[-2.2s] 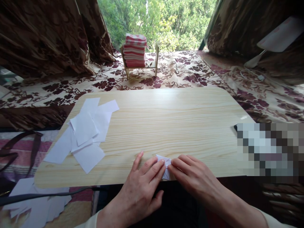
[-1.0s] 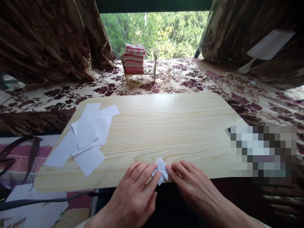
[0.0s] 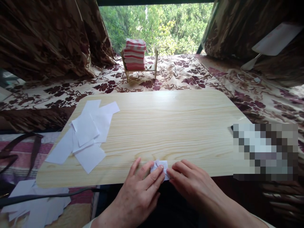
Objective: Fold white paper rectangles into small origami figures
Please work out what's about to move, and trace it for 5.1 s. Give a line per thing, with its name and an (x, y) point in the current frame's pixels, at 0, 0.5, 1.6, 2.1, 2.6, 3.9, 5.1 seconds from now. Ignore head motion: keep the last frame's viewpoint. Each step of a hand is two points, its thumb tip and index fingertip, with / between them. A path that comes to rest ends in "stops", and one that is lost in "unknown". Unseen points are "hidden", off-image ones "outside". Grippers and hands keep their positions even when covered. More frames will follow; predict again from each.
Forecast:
small folded white origami figure: (161, 170) (161, 170) (161, 169) (160, 169) (160, 168) (161, 170) (161, 160)
left hand: (157, 186)/(168, 174) (156, 186)/(167, 174) (155, 188)/(167, 177) (155, 188)/(167, 176) (155, 187)/(167, 175) (155, 190)/(167, 178) (170, 187)/(169, 168)
right hand: (172, 175)/(171, 181) (171, 176)/(169, 179) (170, 169)/(172, 177) (171, 169)/(171, 176) (170, 167)/(170, 174) (176, 170)/(172, 173) (188, 170)/(171, 160)

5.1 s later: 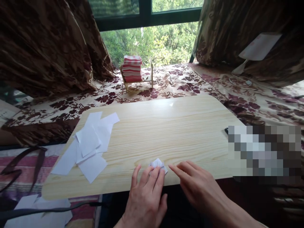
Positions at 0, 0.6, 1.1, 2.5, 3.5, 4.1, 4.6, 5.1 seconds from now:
small folded white origami figure: (159, 167) (162, 176) (165, 172) (166, 173) (163, 170) (159, 171) (159, 177) (160, 180)
left hand: (168, 193)/(167, 173) (166, 197)/(165, 175) (170, 190)/(166, 170) (169, 196)/(169, 172) (158, 184)/(162, 165) (154, 174)/(155, 168) stops
right hand: (184, 174)/(168, 166) (172, 170)/(160, 165) (172, 169)/(162, 165) (175, 182)/(166, 172) (189, 168)/(175, 164) (162, 166)/(159, 163) (164, 172)/(161, 171) (164, 173)/(160, 173)

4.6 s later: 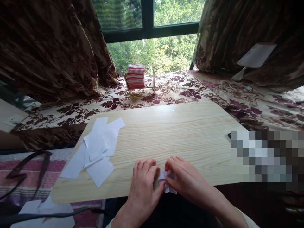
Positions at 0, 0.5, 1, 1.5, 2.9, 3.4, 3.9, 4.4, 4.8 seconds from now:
small folded white origami figure: (166, 181) (167, 184) (167, 186) (166, 187) hidden hidden hidden (150, 164) hidden
folded white paper square: hidden hidden hidden hidden (157, 158) (157, 161) stops
left hand: (161, 180)/(161, 173) (160, 179)/(161, 173) (160, 185)/(160, 177) (159, 189)/(163, 183) (158, 160)/(164, 169) (157, 164)/(159, 178) (158, 168)/(158, 183) (165, 171)/(168, 170) (166, 170)/(170, 165)
right hand: (170, 177)/(167, 175) (170, 178)/(167, 177) (170, 180)/(165, 175) (173, 186)/(167, 181) (170, 172)/(161, 171) (167, 171)/(163, 178) (166, 172)/(165, 180) (167, 168)/(172, 172) (170, 171)/(169, 178)

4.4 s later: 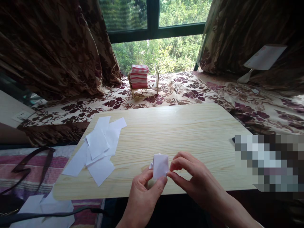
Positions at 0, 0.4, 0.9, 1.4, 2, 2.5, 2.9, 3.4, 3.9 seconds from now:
folded white paper square: (161, 167) (161, 165) (162, 168) (161, 169) (168, 169) (166, 175) (168, 177) (166, 180) (164, 182)
left hand: (167, 174)/(170, 173) (168, 172)/(171, 168) (171, 172)/(174, 169) (171, 173)/(174, 172) (173, 179)/(176, 178) (164, 168)/(167, 176) (165, 170)/(171, 176) (165, 169)/(169, 180) (162, 170)/(168, 180)
right hand: (168, 170)/(173, 175) (172, 174)/(170, 180) (172, 174)/(172, 184) (172, 172)/(172, 184) (175, 172)/(176, 183) (179, 172)/(179, 175) (176, 172)/(176, 176) (175, 176)/(163, 170) (177, 179)/(162, 175)

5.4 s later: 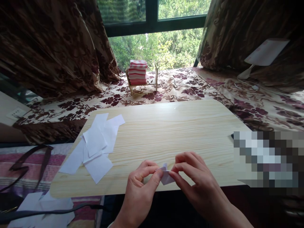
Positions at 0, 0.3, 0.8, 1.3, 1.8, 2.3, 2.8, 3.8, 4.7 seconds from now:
folded white paper square: (167, 177) (168, 179) (171, 176) (164, 165) (165, 165) (167, 164) (166, 163) (165, 161) (170, 163)
left hand: (163, 170)/(169, 178) (163, 170)/(171, 177) (163, 174)/(165, 183) (159, 165)/(161, 173) (161, 167)/(167, 176) (165, 171)/(166, 186) (165, 173)/(166, 185) (167, 170)/(172, 176) (172, 174)/(176, 174)
right hand: (173, 171)/(173, 177) (178, 169)/(173, 176) (177, 164)/(172, 171) (177, 173)/(165, 173) (172, 168)/(167, 172) (172, 165)/(169, 169) (172, 164)/(169, 167) (174, 166)/(177, 168) (171, 170)/(172, 177)

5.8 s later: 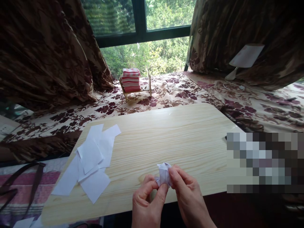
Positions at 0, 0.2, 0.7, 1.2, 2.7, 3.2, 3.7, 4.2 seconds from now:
folded white paper square: (164, 174) (164, 174) (167, 181) (167, 179) (165, 178) (167, 167) (166, 178) (168, 177)
left hand: (168, 184)/(170, 193) (165, 184)/(165, 197) (159, 182)/(158, 194) (159, 177)/(161, 183) (157, 171)/(160, 182) (157, 173)/(160, 180) (163, 178)/(167, 189) (163, 178)/(165, 186)
right hand: (170, 169)/(168, 185) (176, 165)/(174, 177) (178, 178)/(182, 189) (169, 176)/(171, 184) (167, 174)/(167, 180) (171, 165)/(170, 176) (168, 168)/(167, 172) (167, 164)/(172, 174)

